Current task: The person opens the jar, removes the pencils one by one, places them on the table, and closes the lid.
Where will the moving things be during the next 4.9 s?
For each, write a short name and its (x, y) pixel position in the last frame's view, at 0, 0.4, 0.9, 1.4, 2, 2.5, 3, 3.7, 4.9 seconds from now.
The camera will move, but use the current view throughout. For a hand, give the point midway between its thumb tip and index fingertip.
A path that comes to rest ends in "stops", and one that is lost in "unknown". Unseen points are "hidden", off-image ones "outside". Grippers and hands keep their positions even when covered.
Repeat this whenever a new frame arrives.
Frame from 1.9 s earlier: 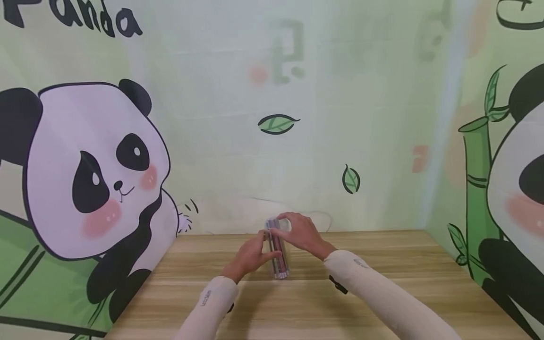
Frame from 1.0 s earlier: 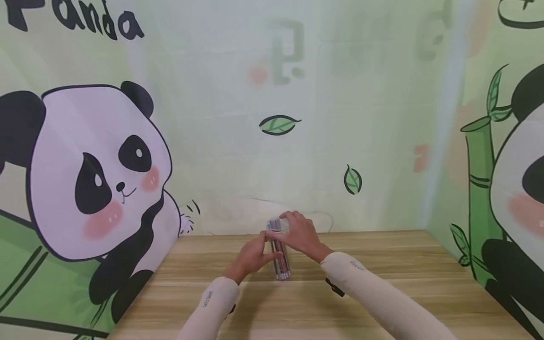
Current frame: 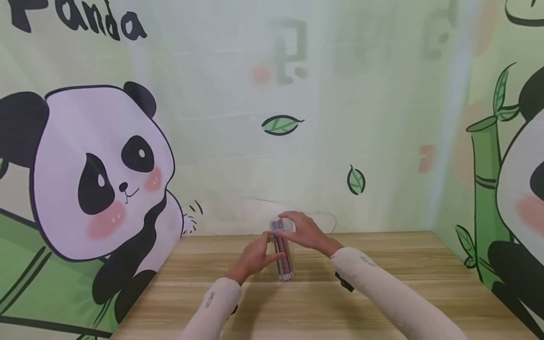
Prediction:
clear round plastic lid: (283, 224) (284, 220) (298, 217) (312, 225) (314, 254) (313, 268) stops
right hand: (274, 220) (276, 217) (288, 212) (302, 219) (304, 248) (305, 262) (306, 265) (302, 252) (287, 214)

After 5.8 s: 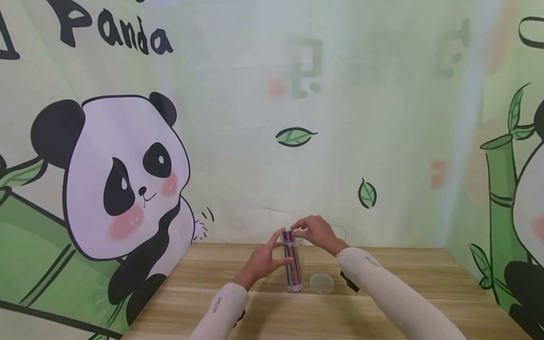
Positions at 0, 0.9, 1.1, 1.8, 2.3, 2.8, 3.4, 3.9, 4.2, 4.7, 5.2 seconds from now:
yellow pencil: hidden hidden hidden (300, 247) (302, 237) (302, 225) (304, 210) (315, 207) (328, 214) (339, 250) (340, 276)
right hand: (288, 226) (288, 229) (287, 228) (291, 212) (294, 204) (296, 193) (300, 179) (314, 177) (324, 182) (328, 214) (328, 235)

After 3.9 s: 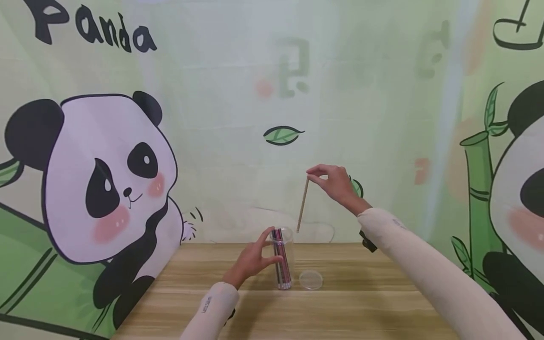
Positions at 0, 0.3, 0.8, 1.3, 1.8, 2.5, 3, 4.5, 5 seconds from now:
yellow pencil: (303, 204) (315, 211) (327, 245) (328, 271) (328, 282) (328, 289) stops
right hand: (302, 175) (311, 180) (317, 211) (316, 232) (316, 245) (314, 255) (313, 257) (312, 235) (305, 225)

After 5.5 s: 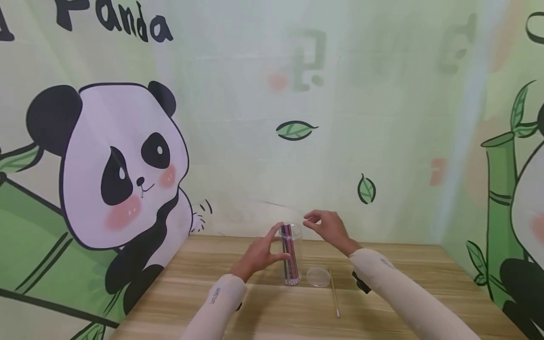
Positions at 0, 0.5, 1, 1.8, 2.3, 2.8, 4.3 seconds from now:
dark green pencil: hidden hidden hidden hidden hidden (297, 245) (301, 215)
right hand: (299, 217) (290, 217) (285, 221) (286, 223) (284, 222) (289, 212) (299, 185)

